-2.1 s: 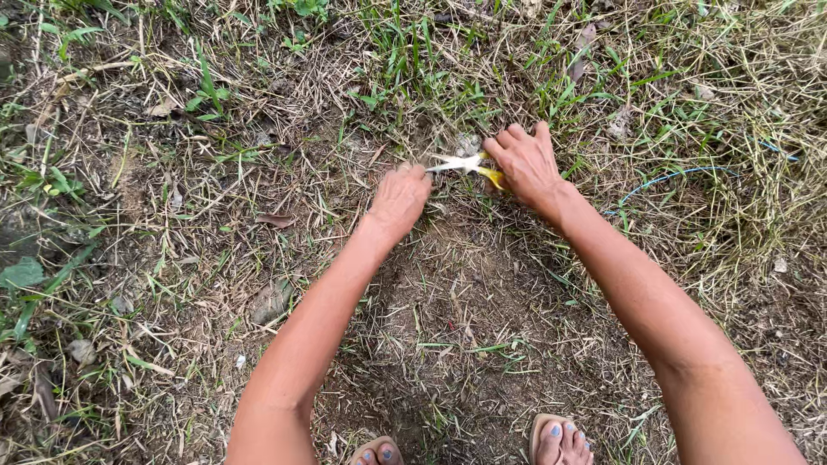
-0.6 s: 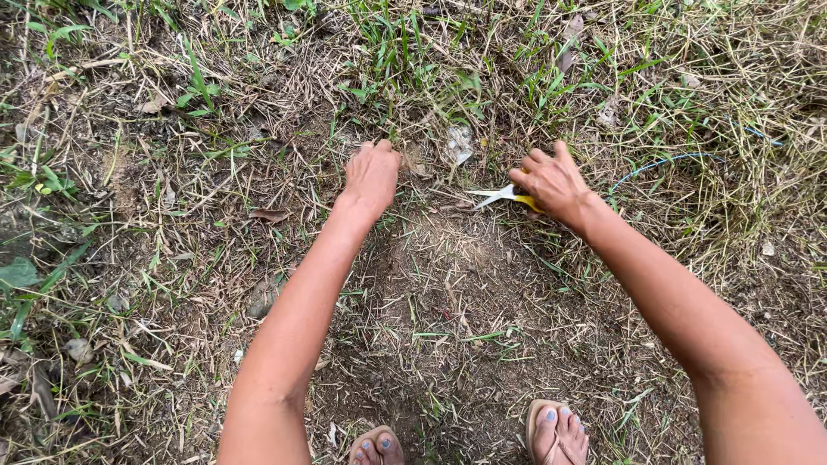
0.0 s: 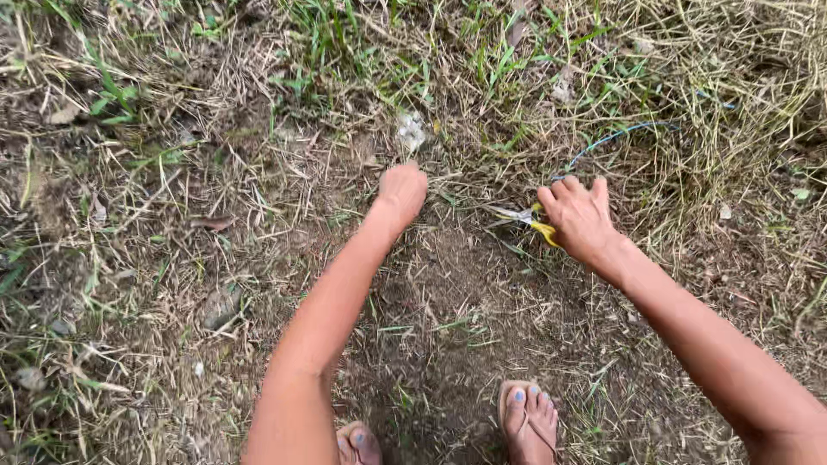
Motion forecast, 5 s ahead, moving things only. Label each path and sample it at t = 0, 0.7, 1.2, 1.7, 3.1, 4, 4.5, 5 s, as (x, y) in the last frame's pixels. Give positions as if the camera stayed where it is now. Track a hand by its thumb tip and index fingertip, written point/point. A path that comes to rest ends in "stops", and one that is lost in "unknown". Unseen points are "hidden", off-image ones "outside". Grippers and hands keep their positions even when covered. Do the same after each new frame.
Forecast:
yellow-handled scissors: (530, 220) (458, 207) (430, 211) (444, 202) (544, 255) (464, 233) (537, 230) (518, 211)
left hand: (422, 194)/(417, 191) (409, 190)/(405, 202) (409, 164)/(407, 175) (393, 153)/(394, 169) (462, 244)/(484, 220) (424, 199)/(427, 189) (464, 224)/(457, 207) (454, 211)/(453, 214)
right hand: (552, 230)/(550, 208) (468, 214)/(474, 212) (430, 238)/(444, 197) (443, 236)/(464, 196) (551, 291)/(569, 254) (462, 253)/(480, 230) (536, 265)/(562, 230) (541, 213)/(537, 204)

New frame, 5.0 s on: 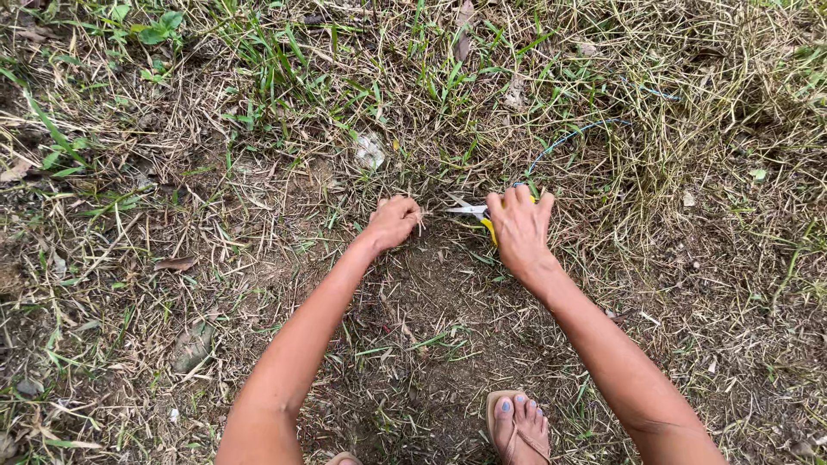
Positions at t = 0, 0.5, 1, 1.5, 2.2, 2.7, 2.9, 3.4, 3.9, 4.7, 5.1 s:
yellow-handled scissors: (479, 213) (517, 226) (504, 248) (510, 238) (453, 272) (434, 271) (427, 262) (436, 275) (435, 287) (426, 288) (423, 289)
left hand: (418, 216)/(417, 219) (428, 263)/(425, 249) (466, 204)/(453, 210) (448, 228)/(432, 233) (407, 226)/(399, 181) (381, 242)/(385, 245) (384, 245)/(384, 245) (393, 265)/(394, 266) (389, 266)/(387, 272) stops
right hand: (502, 213)/(497, 205) (517, 251)/(540, 230) (502, 236)/(495, 262) (510, 233)/(501, 245) (454, 267)/(440, 280) (437, 252)/(422, 280) (425, 241)/(417, 268) (434, 272)/(431, 287) (435, 282)/(430, 300) (423, 278)/(417, 293) (426, 283)/(418, 298)

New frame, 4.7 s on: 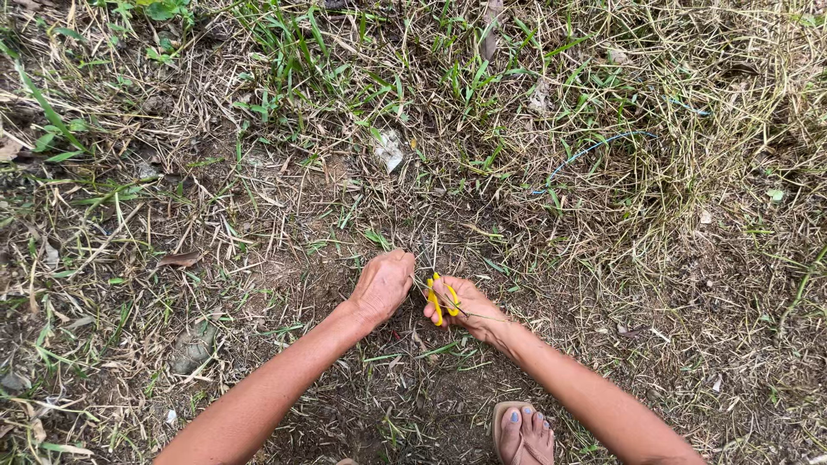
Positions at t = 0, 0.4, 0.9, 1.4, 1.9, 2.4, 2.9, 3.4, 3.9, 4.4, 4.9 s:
yellow-handled scissors: (438, 289) (436, 291) (444, 295) (443, 280) (457, 300) (447, 287) (561, 271) (551, 291) (598, 285) (535, 265) (572, 272)
left hand: (403, 271)/(401, 274) (402, 272)/(401, 276) (394, 265)/(393, 273) (398, 268)/(394, 274) (399, 265)/(397, 270) (409, 296)/(409, 293) (455, 284)/(451, 232) (497, 291)/(524, 237) (451, 304)/(465, 300) (505, 264)/(509, 248) (500, 257)/(507, 248)
right hand: (437, 280)/(429, 294) (439, 285)/(430, 299) (443, 294)/(431, 303) (439, 277)/(434, 286) (455, 300)/(446, 311) (437, 294)/(440, 303) (554, 300)/(570, 276) (559, 324)/(570, 280) (603, 306)/(614, 276) (535, 291)/(554, 258) (580, 301)/(593, 262)

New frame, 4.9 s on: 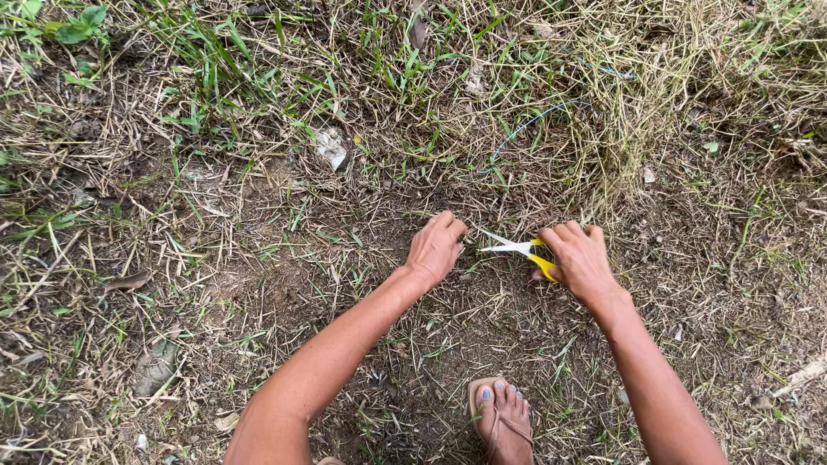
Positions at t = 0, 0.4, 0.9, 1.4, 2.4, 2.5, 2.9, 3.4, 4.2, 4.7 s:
yellow-handled scissors: (527, 249) (506, 263) (536, 258) (541, 266) (509, 245) (509, 244) (538, 254) (514, 256) (454, 311) (442, 286)
left hand: (458, 243)/(463, 234) (474, 252)/(478, 257) (466, 272)/(475, 244) (449, 296)/(452, 287) (478, 246)/(470, 257) (478, 247)/(471, 258) (481, 246)/(470, 261) (465, 279)/(454, 291) (366, 435)/(381, 415) (366, 355)/(390, 297)
right hand: (537, 276)/(545, 237) (511, 289)/(522, 252) (539, 277)/(549, 253) (552, 282)/(558, 258) (525, 244)/(527, 246) (532, 240)/(529, 236) (551, 262)/(553, 241) (520, 266)/(535, 257) (475, 308)/(466, 300) (470, 295)/(456, 274)

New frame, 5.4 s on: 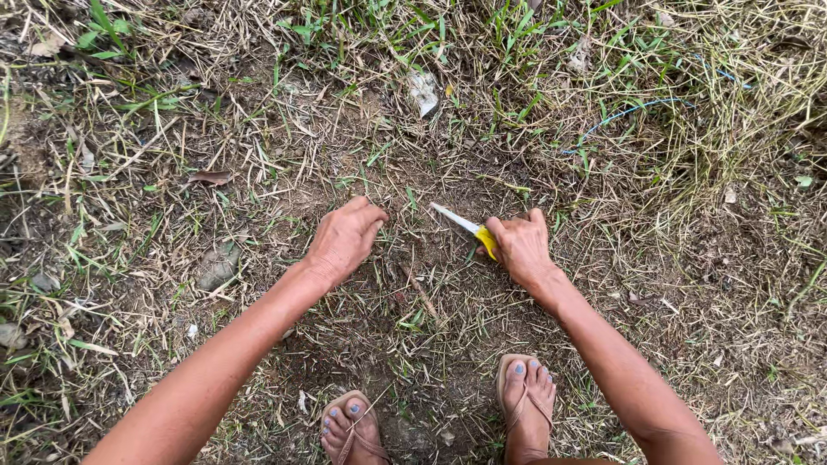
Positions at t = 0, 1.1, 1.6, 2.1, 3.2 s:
yellow-handled scissors: (477, 231) (496, 317) (472, 286) (472, 294) (485, 346)
left hand: (378, 224)/(384, 223) (398, 312)/(418, 299) (410, 350)/(404, 351) (419, 343)/(425, 347) (414, 380)/(409, 381)
right hand: (487, 241)/(496, 234) (518, 311)/(506, 296) (484, 289)/(490, 278) (479, 301)/(490, 288) (496, 341)/(499, 333)

